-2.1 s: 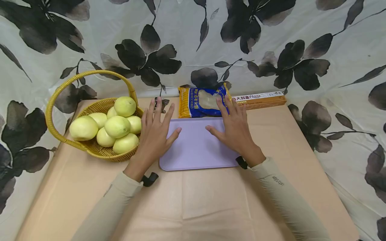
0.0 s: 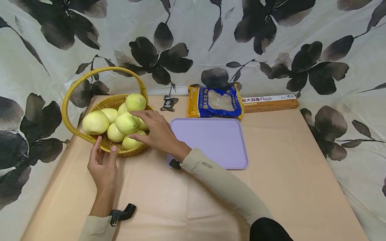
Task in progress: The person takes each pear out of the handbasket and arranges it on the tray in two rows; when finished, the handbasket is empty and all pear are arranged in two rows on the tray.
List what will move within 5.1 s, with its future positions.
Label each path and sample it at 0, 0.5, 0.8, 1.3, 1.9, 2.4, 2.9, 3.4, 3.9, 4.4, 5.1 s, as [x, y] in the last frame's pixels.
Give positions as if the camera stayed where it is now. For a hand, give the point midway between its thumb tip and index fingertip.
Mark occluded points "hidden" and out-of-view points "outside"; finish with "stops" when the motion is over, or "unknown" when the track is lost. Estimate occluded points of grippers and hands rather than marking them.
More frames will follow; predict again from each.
pale green pear: [127, 123] [127, 123] [129, 122] [150, 119] [177, 122] [178, 125] [176, 125] [177, 122] stops
right hand: [127, 125] [121, 123] [123, 122] [147, 118] [174, 121] [180, 124] [178, 124] [178, 122] [157, 112] [131, 105] [127, 103]

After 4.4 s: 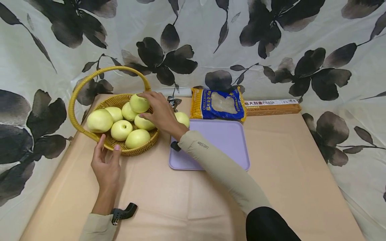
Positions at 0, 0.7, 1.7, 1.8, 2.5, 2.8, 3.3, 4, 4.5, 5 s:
pale green pear: [139, 103] [138, 103] [155, 106] [158, 107] [198, 113] [202, 118] [200, 123] stops
right hand: [136, 105] [132, 102] [151, 106] [154, 106] [196, 112] [200, 117] [199, 123] [201, 124] [195, 120] [167, 115]

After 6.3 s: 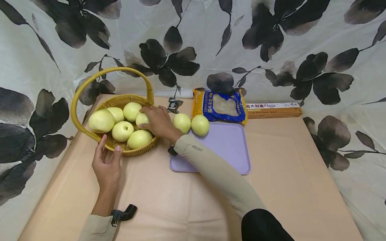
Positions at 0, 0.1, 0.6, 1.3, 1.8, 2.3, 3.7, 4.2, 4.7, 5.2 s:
pale green pear: [144, 120] [144, 120] [148, 115] [175, 113] [204, 114] [220, 121] [220, 126] stops
right hand: [137, 118] [137, 117] [141, 112] [169, 109] [200, 109] [219, 115] [222, 124] [221, 123] [188, 122] [149, 129]

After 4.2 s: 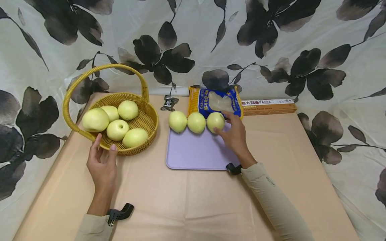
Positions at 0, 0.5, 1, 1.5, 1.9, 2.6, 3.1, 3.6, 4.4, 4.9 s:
pale green pear: [135, 138] [135, 138] [135, 138] [134, 138] [134, 137] [136, 130] [151, 123] [184, 121] [227, 124] [235, 126]
right hand: [217, 120] [184, 120] [144, 127] [128, 133] [127, 136] [128, 128] [144, 121] [179, 121] [225, 123] [234, 125]

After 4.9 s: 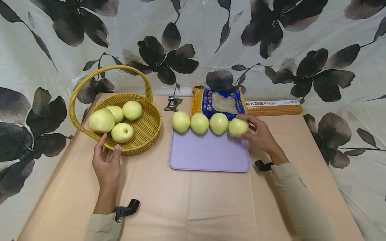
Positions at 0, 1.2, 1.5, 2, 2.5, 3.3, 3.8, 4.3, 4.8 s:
pale green pear: [122, 133] [122, 133] [122, 133] [122, 133] [122, 133] [122, 133] [123, 135] [128, 135] [139, 127]
right hand: [237, 126] [209, 123] [183, 126] [148, 128] [123, 131] [115, 132] [119, 134] [123, 135] [136, 127]

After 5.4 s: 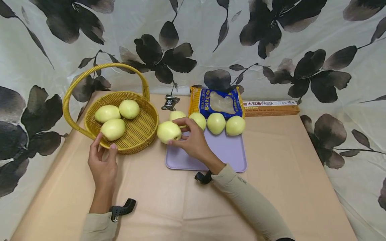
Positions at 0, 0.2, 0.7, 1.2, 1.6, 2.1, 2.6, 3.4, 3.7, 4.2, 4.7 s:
pale green pear: [169, 133] [174, 138] [178, 143] [176, 143] [176, 140] stops
right hand: [169, 133] [173, 138] [177, 144] [178, 144] [178, 141] [181, 141] [181, 136] [129, 126] [114, 125] [105, 124] [108, 130]

